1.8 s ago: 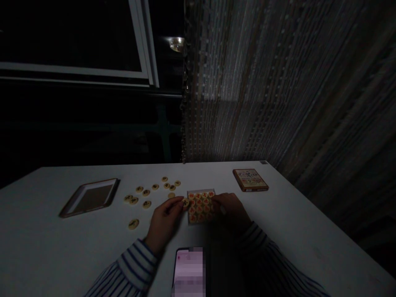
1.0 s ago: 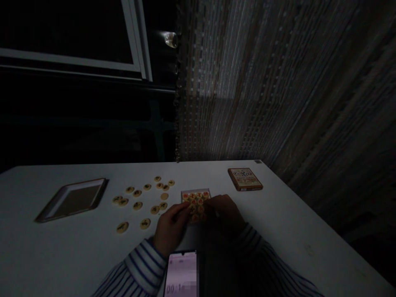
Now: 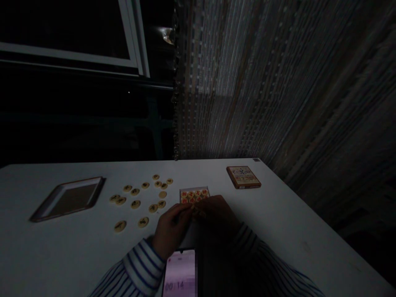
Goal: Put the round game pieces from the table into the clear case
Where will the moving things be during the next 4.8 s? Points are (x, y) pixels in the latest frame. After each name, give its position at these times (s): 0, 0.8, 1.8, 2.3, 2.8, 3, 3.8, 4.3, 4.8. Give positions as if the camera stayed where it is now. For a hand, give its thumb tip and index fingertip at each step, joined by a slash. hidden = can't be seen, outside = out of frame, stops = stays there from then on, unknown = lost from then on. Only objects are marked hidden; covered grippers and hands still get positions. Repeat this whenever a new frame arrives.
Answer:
left hand: (191, 211)/(195, 206) (189, 222)/(188, 201) stops
right hand: (196, 216)/(195, 212) (213, 205)/(212, 196) (213, 215)/(212, 207) (212, 216)/(211, 209) stops

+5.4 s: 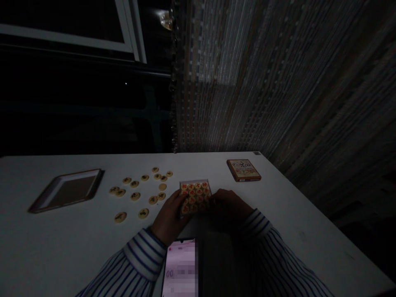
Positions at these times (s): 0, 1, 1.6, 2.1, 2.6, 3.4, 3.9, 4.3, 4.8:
round cream game piece: (153, 200) hidden hidden (150, 199) (154, 197) (156, 194) (159, 195) (168, 196) (183, 192)
left hand: (189, 213)/(189, 194) (181, 200)/(178, 189) (156, 204)/(154, 191) (153, 203)/(154, 193) (154, 200)/(155, 190) (158, 199)/(154, 186) (162, 201)/(159, 188) (170, 202)/(168, 189) (185, 197)/(184, 184)
right hand: (212, 208)/(209, 201) (218, 192)/(216, 194) (208, 201)/(205, 201) (204, 204)/(202, 203) (204, 204)/(201, 201) (204, 203)/(201, 201) (204, 204)/(202, 202) (205, 202)/(202, 202) (207, 199)/(204, 199)

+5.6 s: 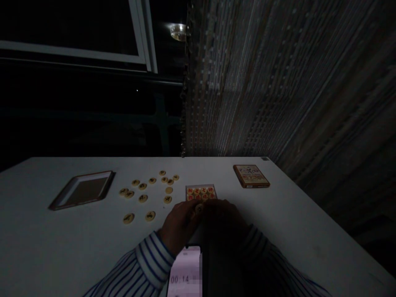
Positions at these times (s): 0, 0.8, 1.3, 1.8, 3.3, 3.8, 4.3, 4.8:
left hand: (200, 213)/(201, 202) (197, 212)/(198, 206) (195, 207)/(194, 202) (197, 210)/(196, 204) (184, 204)/(184, 200) stops
right hand: (207, 213)/(200, 209) (206, 213)/(200, 214) (206, 212)/(203, 215) (207, 211)/(201, 213) (212, 211)/(209, 202) stops

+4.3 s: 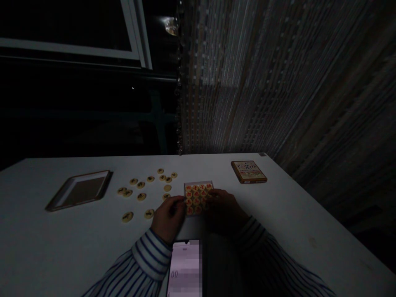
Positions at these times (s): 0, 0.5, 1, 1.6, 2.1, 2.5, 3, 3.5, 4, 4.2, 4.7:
left hand: (184, 203)/(184, 199) (184, 203)/(184, 199) (184, 204)/(185, 199) (184, 204)/(185, 200) (184, 204)/(186, 200) (184, 204)/(185, 200) (162, 186)/(161, 183) (140, 190)/(140, 185) (149, 195)/(152, 187) (151, 196)/(155, 188) (152, 196)/(156, 189)
right hand: (208, 210)/(206, 201) (207, 209)/(206, 201) (208, 210)/(205, 203) (207, 210)/(206, 206) (207, 209)/(205, 202) (212, 200)/(210, 196) (214, 197)/(211, 194) (209, 193)/(206, 190) (172, 188)/(174, 185) (165, 188)/(170, 186) (165, 188)/(168, 185)

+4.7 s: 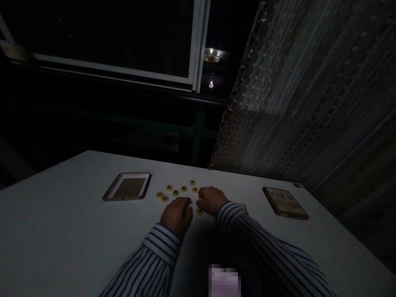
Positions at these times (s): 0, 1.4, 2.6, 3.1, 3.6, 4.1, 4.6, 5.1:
round cream game piece: (199, 203) (191, 205) (191, 207) hidden hidden hidden hidden hidden
round cream game piece: hidden (203, 193) (205, 189) (204, 189) (208, 189) (210, 193) (219, 193) (225, 203)
left hand: (189, 208)/(191, 201) (191, 208)/(191, 202) (192, 209)/(191, 210) (192, 207)/(191, 197) (193, 201)/(192, 194) (195, 203)/(194, 196) (197, 206)/(197, 199) (201, 210)/(201, 204)
right hand: (199, 202)/(201, 199) (203, 189)/(201, 191) (207, 193)/(204, 187) (206, 191)/(203, 187) (209, 192)/(205, 186) (212, 196)/(207, 188) (222, 198)/(217, 188) (228, 208)/(224, 198)

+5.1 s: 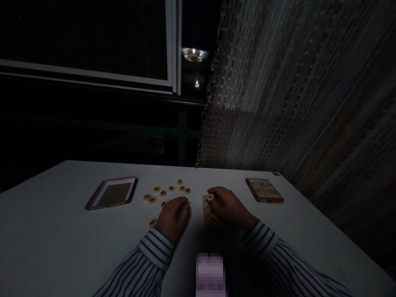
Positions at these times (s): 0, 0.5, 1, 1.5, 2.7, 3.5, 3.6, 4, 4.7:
round cream game piece: (210, 197) (215, 204) (217, 209) (215, 213) (213, 217) hidden hidden hidden hidden
left hand: (187, 206)/(187, 200) (192, 209)/(192, 204) (202, 210)/(201, 205) (213, 213)/(213, 211) (211, 214)/(211, 213) (207, 213)/(208, 212) stops
right hand: (212, 201)/(208, 192) (216, 210)/(213, 201) (217, 214)/(215, 206) (215, 217)/(215, 213) (216, 220)/(211, 215) (218, 221)/(217, 212) (219, 220)/(218, 212) (221, 223)/(219, 215) (219, 224)/(218, 217)

